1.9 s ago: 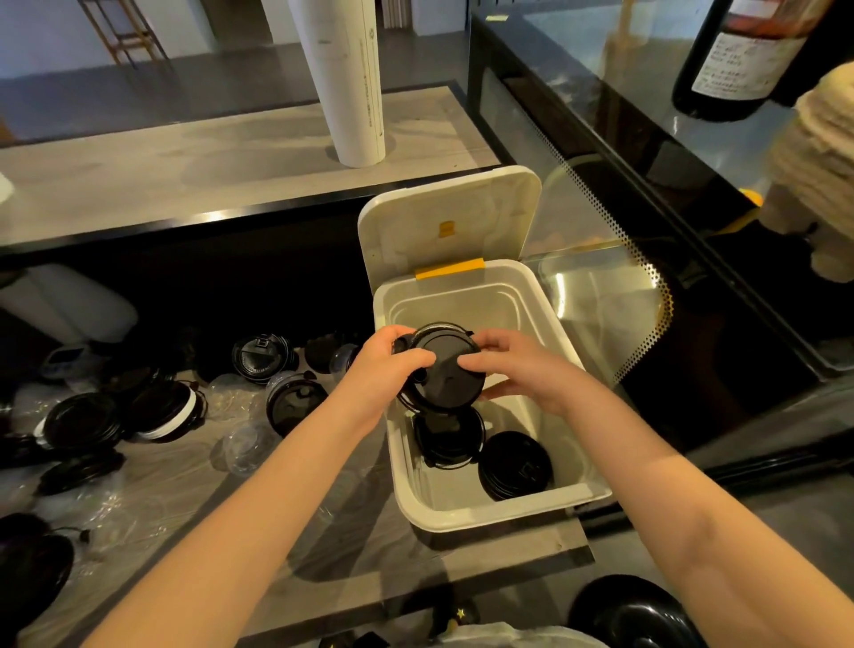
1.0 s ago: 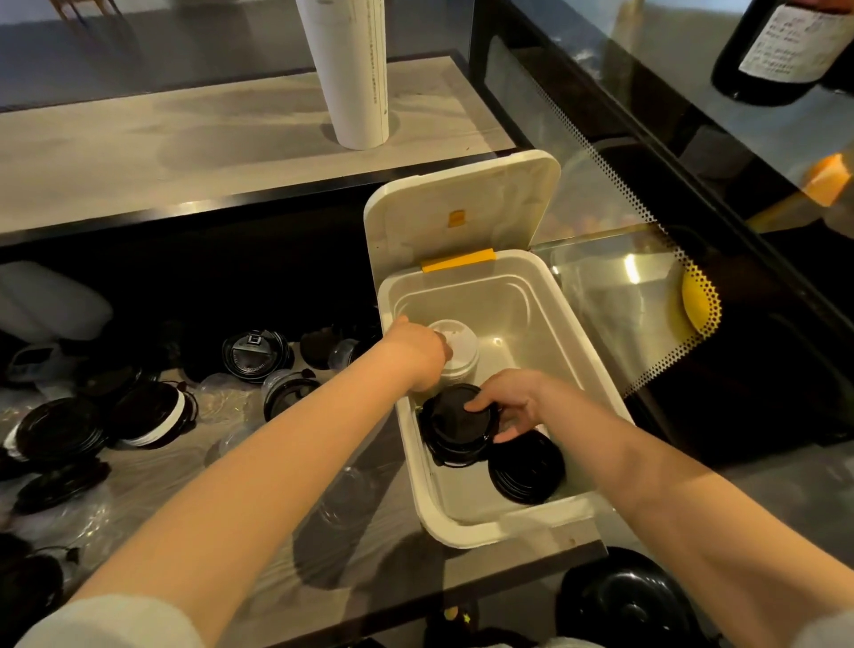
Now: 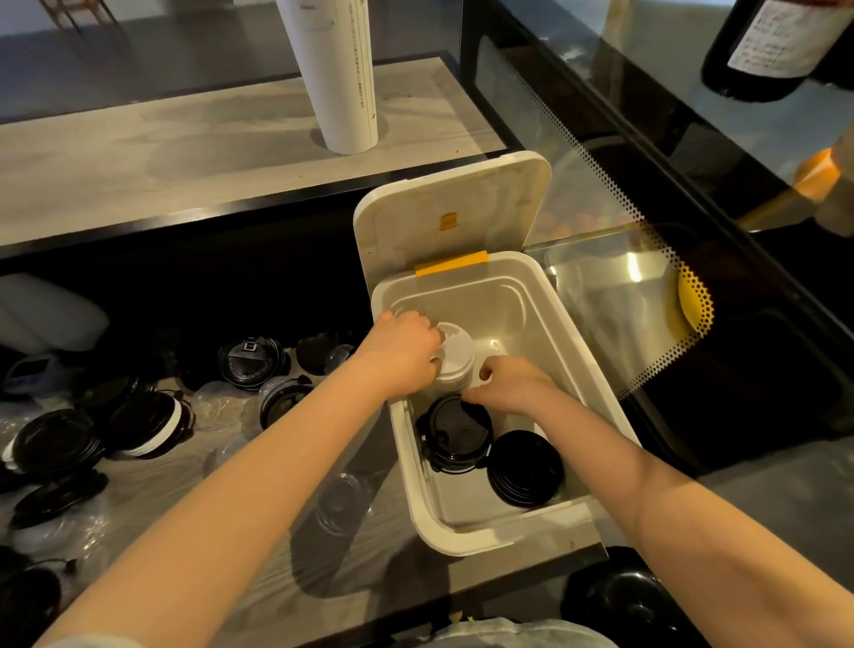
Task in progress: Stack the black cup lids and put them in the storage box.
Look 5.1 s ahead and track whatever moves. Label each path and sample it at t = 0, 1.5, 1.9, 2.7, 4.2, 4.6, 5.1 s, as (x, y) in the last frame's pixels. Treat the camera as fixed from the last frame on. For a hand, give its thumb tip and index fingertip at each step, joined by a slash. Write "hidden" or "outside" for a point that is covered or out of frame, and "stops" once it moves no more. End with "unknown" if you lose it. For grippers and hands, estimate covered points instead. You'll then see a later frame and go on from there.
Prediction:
black cup lid: (284, 401) (300, 403) (288, 386) (173, 388) (182, 422) (143, 415) (140, 406)
black cup lid: (141, 420) (122, 419) (132, 417) (94, 405) hidden hidden hidden
black cup lid with flip tab: (251, 361) (251, 361) (251, 361) (251, 361) (251, 361) (228, 363) (224, 357)
left hand: (442, 353)/(441, 332) (141, 434)/(124, 387) (145, 441)/(143, 390) (143, 436)/(111, 360) (135, 421)/(141, 405) (96, 409)/(91, 399) (97, 400)/(78, 390)
right hand: (464, 394)/(480, 382) (252, 428)/(300, 383) (231, 402)/(279, 354) (94, 415)/(126, 349) (153, 407)/(157, 386) (234, 387)/(226, 330) (212, 383)/(226, 319)

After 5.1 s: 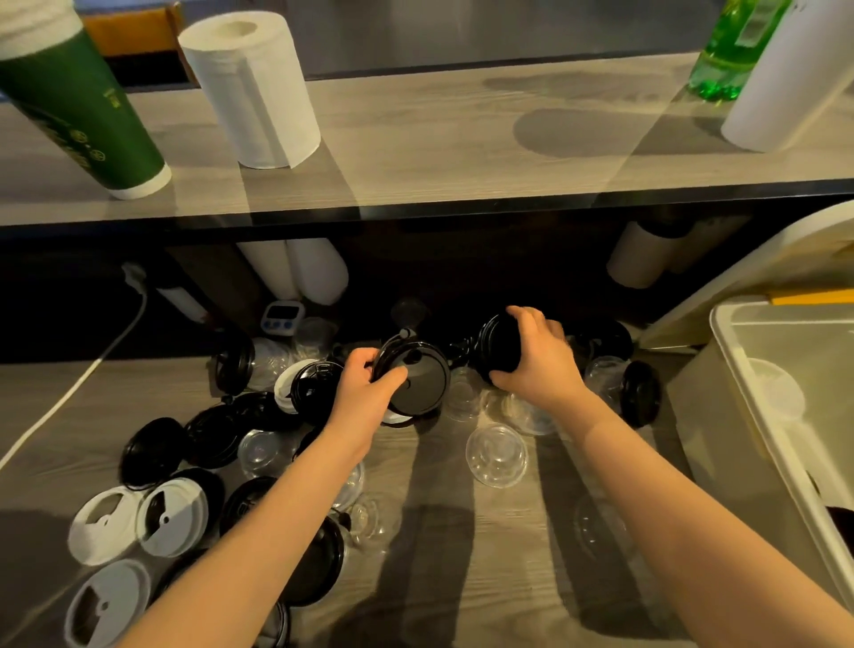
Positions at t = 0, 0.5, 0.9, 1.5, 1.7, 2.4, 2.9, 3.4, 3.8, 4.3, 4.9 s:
black cup lid: (415, 377) (563, 392) (784, 421) outside outside outside outside (847, 473) outside (827, 472) (783, 488)
black cup lid with flip tab: (499, 345) (683, 394) outside outside outside outside stops
left hand: (406, 367)/(395, 354) (547, 376)/(536, 356) (764, 397)/(760, 378) outside/(837, 387) outside outside/(853, 370) outside (802, 433)/(776, 385) (834, 438)/(815, 399) (823, 457)/(793, 439) (829, 455)/(795, 427)
right hand: (490, 370)/(509, 306) (641, 422)/(684, 333) outside outside/(846, 511) outside/(820, 511) outside outside outside outside (823, 459)/(805, 449) (792, 503)/(782, 451)

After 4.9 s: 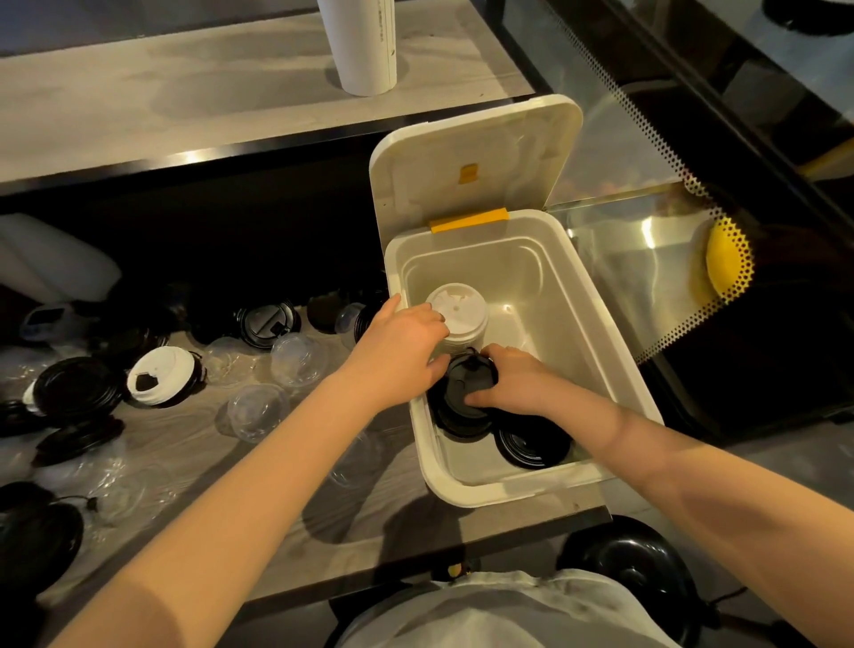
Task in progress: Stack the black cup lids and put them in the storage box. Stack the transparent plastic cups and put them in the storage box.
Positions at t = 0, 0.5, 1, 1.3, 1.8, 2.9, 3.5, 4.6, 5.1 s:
black cup lid: (467, 387) (481, 384) (481, 377) (483, 383) (478, 384) (473, 391) (465, 400) stops
left hand: (450, 352)/(444, 335) (463, 409)/(447, 394) (459, 404)/(453, 387) (459, 394)/(461, 366) (464, 393)/(460, 363) (463, 361)/(446, 365) (433, 346)/(426, 351) (394, 321)/(390, 288) (247, 397)/(233, 352)
right hand: (463, 398)/(476, 358) (486, 379)/(492, 363) (478, 379)/(488, 359) (477, 378)/(491, 369) (485, 429)/(476, 349) (493, 427)/(472, 351) (491, 430)/(463, 377) (446, 347)/(452, 319) (315, 397)/(325, 369)

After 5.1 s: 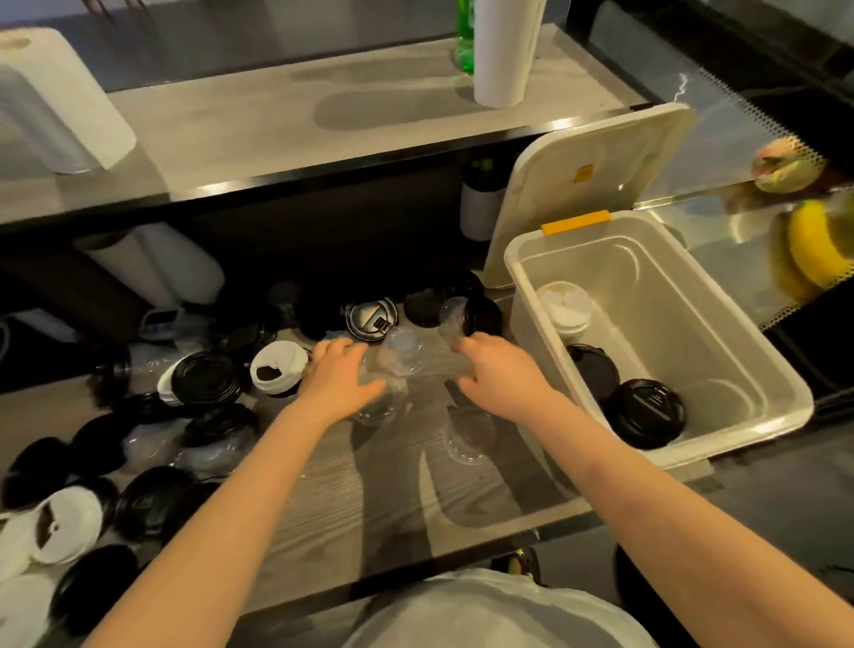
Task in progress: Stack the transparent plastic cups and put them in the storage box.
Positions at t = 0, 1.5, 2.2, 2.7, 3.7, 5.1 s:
transparent plastic cup: (379, 398) (312, 386) (304, 373) (310, 365) (274, 375) (223, 387)
transparent plastic cup: (468, 436) (337, 386) hidden hidden hidden hidden
transparent plastic cup: (402, 350) (402, 350) (399, 350) (367, 329) hidden hidden
left hand: (383, 378)/(362, 340) (304, 351)/(314, 363) (314, 363)/(309, 355) (319, 349)/(320, 348) (261, 355)/(261, 361) (223, 372)/(225, 371)
right hand: (458, 373)/(458, 350) (304, 416)/(307, 353) (388, 362)/(396, 322) (353, 338)/(378, 305) (321, 374)/(322, 326) (232, 411)/(233, 350)

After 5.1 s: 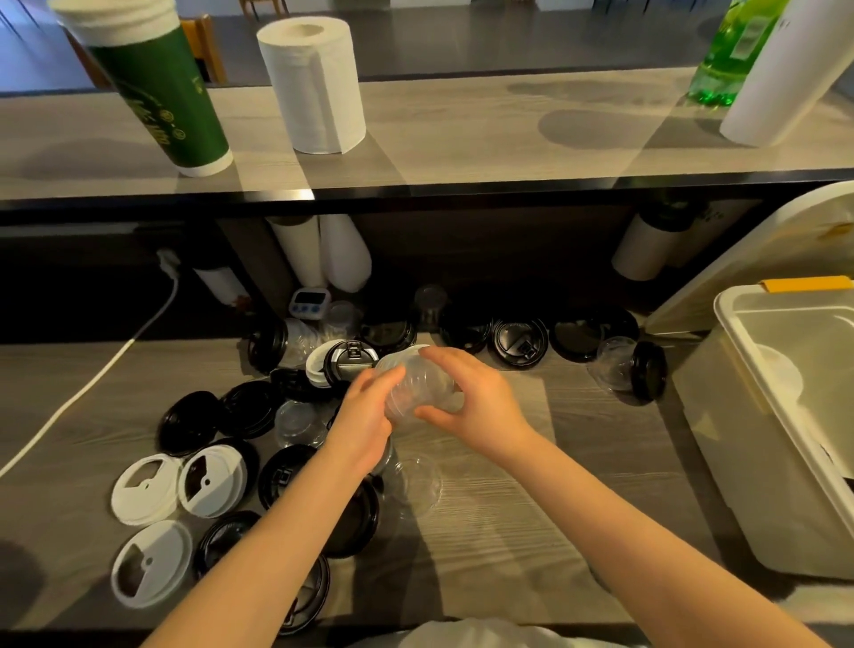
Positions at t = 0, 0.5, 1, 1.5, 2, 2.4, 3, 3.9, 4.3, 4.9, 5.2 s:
transparent plastic cup: (408, 386) (339, 418) (378, 419) (505, 421) (689, 398) (828, 386) outside outside (853, 406) outside outside
transparent plastic cup: (414, 484) (413, 478) (472, 400) (524, 403) hidden hidden hidden hidden hidden hidden hidden
left hand: (404, 369)/(406, 369) (319, 400)/(320, 392) (356, 402)/(361, 392) (492, 384)/(505, 385) (652, 359)/(676, 366) (801, 337)/(757, 344) outside outside (773, 390)/(763, 378) outside outside
right hand: (412, 412)/(420, 350) (408, 509)/(413, 434) (453, 422)/(482, 377) (512, 443)/(520, 368) (704, 438)/(699, 340) outside outside outside outside/(832, 370) outside outside

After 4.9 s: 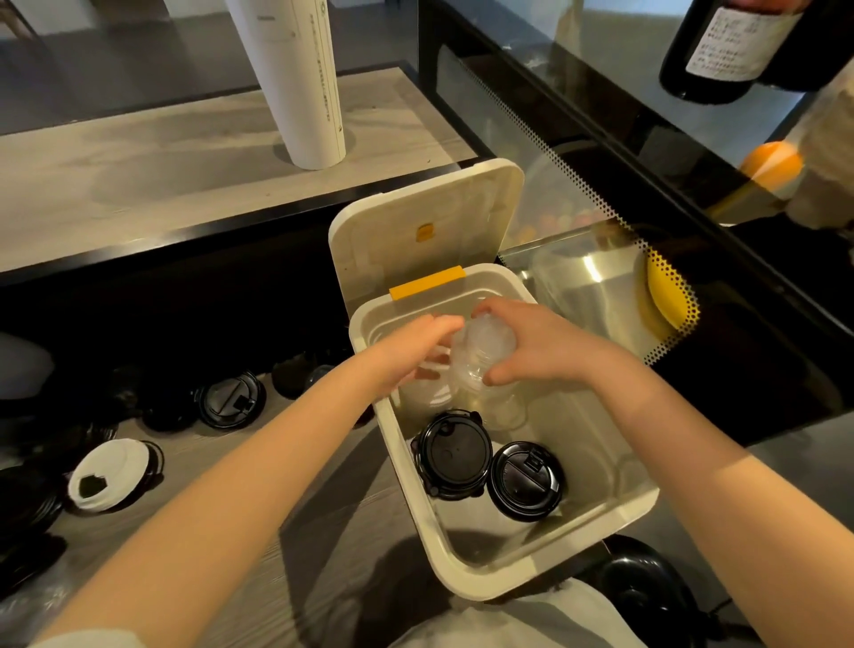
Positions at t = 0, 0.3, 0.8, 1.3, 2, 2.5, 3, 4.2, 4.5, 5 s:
transparent plastic cup: (482, 351) (464, 345) (425, 326) (421, 323) (444, 321) (448, 333) (485, 367) (480, 396) (481, 399) (476, 392)
left hand: (467, 325)/(476, 332) (458, 329)/(458, 330) (418, 312)/(413, 308) (419, 309)/(394, 301) (417, 294)/(448, 302) (454, 313)/(439, 304) (495, 352)/(450, 321) (432, 393)/(440, 365) stops
right hand: (480, 378)/(468, 310) (469, 388)/(464, 296) (493, 435)/(472, 378) (482, 384)/(475, 342) (467, 298)/(451, 282) (468, 304)/(448, 287) (482, 406)/(473, 317) (511, 416)/(464, 375) (493, 419)/(463, 373) (475, 412)/(477, 378)

